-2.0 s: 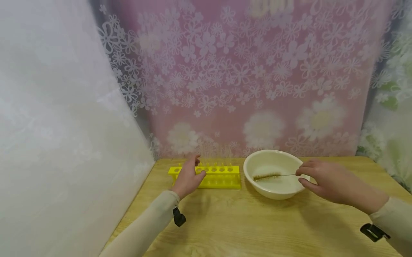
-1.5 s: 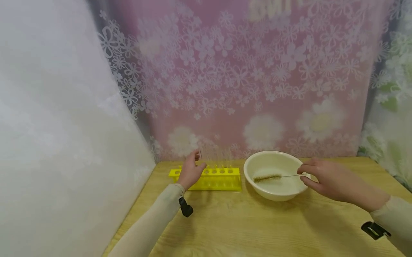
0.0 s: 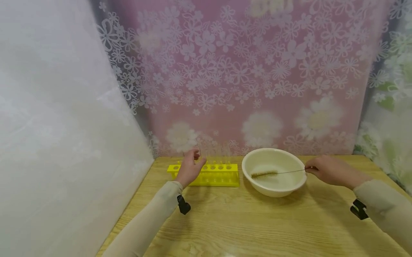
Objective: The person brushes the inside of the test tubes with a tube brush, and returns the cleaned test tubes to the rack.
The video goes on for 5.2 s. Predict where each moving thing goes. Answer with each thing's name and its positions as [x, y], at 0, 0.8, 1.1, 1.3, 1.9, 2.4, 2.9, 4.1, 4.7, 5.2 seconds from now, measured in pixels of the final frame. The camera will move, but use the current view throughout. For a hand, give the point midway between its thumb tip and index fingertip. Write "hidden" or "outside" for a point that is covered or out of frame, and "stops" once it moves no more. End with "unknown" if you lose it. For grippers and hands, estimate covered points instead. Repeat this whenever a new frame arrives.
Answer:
wire tube brush with brown bristles: [281, 173] [284, 166] [285, 164] [286, 163] [290, 160] [291, 159] [291, 159] [292, 157] stops
clear glass test tube: [205, 161] [205, 161] [205, 161] [205, 161] [205, 161] [203, 158] [200, 154] [234, 167] [237, 170] [239, 171]
left hand: [208, 153] [209, 154] [209, 154] [210, 154] [211, 155] [209, 151] [208, 145] [238, 169] [241, 172] [245, 171]
right hand: [308, 172] [311, 162] [313, 158] [315, 156] [319, 153] [320, 152] [320, 151] [324, 148] stops

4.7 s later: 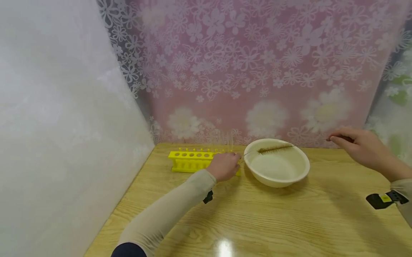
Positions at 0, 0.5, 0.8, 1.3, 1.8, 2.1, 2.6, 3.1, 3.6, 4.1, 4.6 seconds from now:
wire tube brush with brown bristles: [294, 146] [295, 148] [294, 148] [293, 149] [285, 151] [280, 152] [266, 156] [255, 160] stops
left hand: [244, 162] [247, 161] [247, 161] [247, 160] [250, 161] [250, 162] [249, 164] [252, 163] [255, 162] [254, 163] [256, 166]
right hand: [331, 138] [332, 140] [332, 142] [328, 142] [320, 141] [312, 142] [298, 148] [282, 153] [276, 155] [281, 151] [282, 149]

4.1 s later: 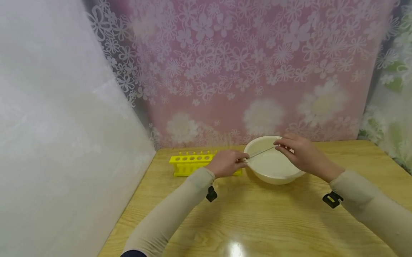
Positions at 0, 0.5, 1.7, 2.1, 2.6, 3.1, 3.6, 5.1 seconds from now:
wire tube brush with brown bristles: [251, 157] [253, 158] [250, 162] [253, 163] [253, 164] [251, 163] [250, 166] [252, 166]
left hand: [253, 162] [255, 164] [255, 165] [256, 168] [255, 169] [255, 165] [252, 171] [255, 169]
right hand: [279, 147] [279, 145] [273, 158] [276, 160] [276, 162] [277, 160] [273, 162] [281, 164]

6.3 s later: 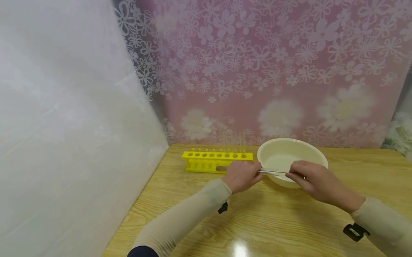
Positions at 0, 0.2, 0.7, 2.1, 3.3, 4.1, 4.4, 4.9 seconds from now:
right hand: [294, 179] [295, 178] [289, 174] [292, 174] [291, 172] [286, 175] [285, 174] [289, 173]

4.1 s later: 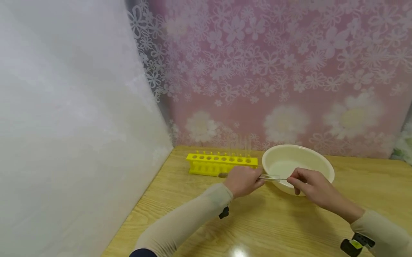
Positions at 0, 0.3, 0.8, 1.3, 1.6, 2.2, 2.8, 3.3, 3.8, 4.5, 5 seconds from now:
right hand: [292, 181] [291, 181] [295, 180] [297, 187] [292, 191] [291, 191] [292, 186] [286, 183] [287, 186] [287, 190] [291, 190]

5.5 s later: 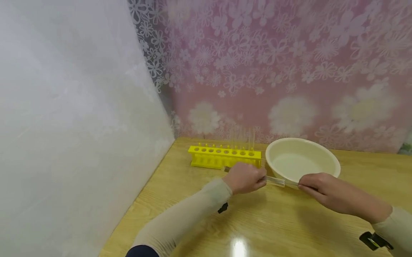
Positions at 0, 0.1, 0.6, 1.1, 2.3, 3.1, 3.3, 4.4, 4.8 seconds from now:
wire tube brush with brown bristles: [267, 180] [268, 179] [278, 174] [294, 172] [259, 170] [261, 175] [274, 174] [284, 171] [271, 169]
clear glass test tube: [254, 176] [254, 176] [242, 169] [238, 169] [246, 169] [245, 173] [235, 169] [238, 169] [239, 170]
left hand: [264, 180] [264, 178] [250, 172] [248, 171] [259, 171] [253, 174] [246, 172] stops
right hand: [302, 191] [303, 190] [318, 182] [338, 178] [285, 173] [300, 183] [315, 182] [323, 171] [305, 167]

